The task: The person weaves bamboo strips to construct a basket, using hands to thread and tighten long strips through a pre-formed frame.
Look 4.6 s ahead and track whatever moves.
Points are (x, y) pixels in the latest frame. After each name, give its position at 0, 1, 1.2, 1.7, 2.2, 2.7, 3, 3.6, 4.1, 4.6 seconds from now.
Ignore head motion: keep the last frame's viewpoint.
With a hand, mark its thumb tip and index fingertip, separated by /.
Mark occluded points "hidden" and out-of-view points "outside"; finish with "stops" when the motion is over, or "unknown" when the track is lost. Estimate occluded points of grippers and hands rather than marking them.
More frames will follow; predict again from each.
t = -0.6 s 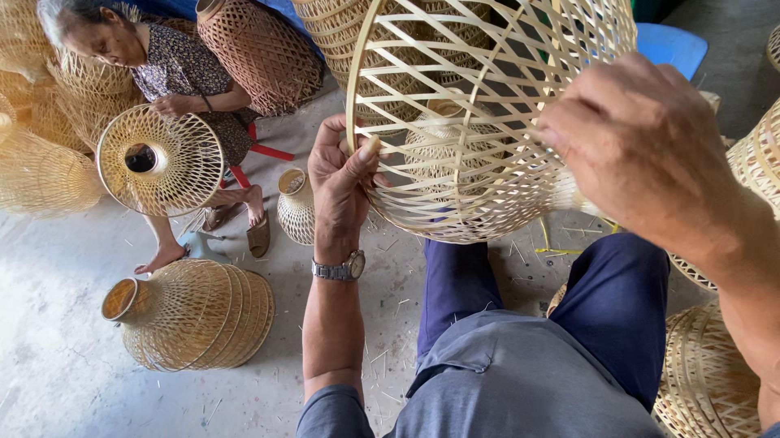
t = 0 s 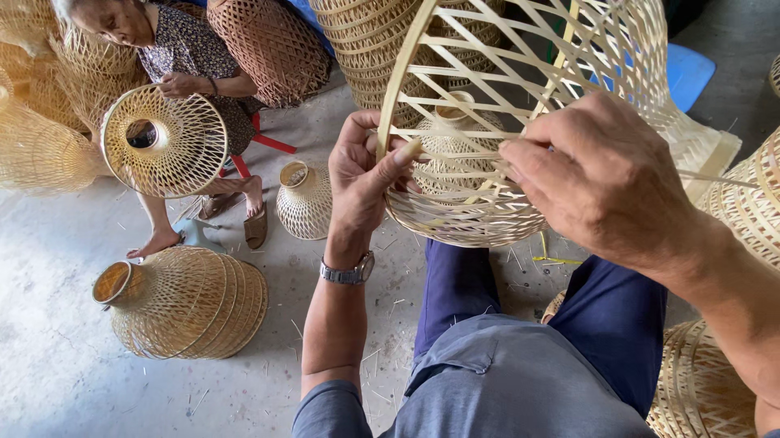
pale woven bamboo basket: (536, 109) (529, 119) (530, 116) (531, 109) (534, 109) (509, 102) (499, 94) (503, 97) (507, 96) (498, 86)
thin bamboo strip: (609, 161) (566, 168) (549, 161) (553, 150) (567, 154) hidden hidden hidden hidden hidden
left hand: (407, 148)/(391, 120) (425, 152)/(410, 124) (431, 153)/(414, 127) (426, 147)/(411, 121) (420, 139)/(408, 117) (394, 129)/(382, 110) (370, 126)/(357, 106) (371, 126)/(359, 106) (380, 130)/(366, 110) (386, 132)/(368, 112)
right hand: (510, 172)/(515, 153) (512, 169)/(518, 160) (506, 175)/(513, 168) (505, 182)/(518, 155) (495, 214)/(510, 147) (563, 166)/(589, 139) (566, 172)/(585, 137) (570, 137)/(590, 134) (560, 144)/(568, 142) (553, 122)/(562, 120)

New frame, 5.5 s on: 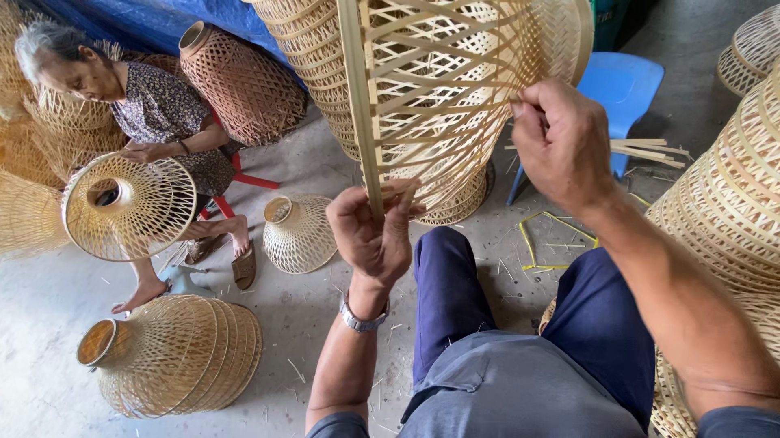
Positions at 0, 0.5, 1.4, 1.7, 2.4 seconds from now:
pale woven bamboo basket: (451, 79) (436, 80) (496, 111) (505, 121) (541, 105)
left hand: (402, 203)/(373, 190) (431, 199)/(412, 190) (360, 180)/(349, 166) (374, 184)/(364, 169) (459, 159)/(459, 139)
right hand: (517, 103)/(525, 117) (516, 79)/(521, 97) (704, 122)/(672, 108) (589, 145)/(604, 127) (591, 137)/(595, 115)

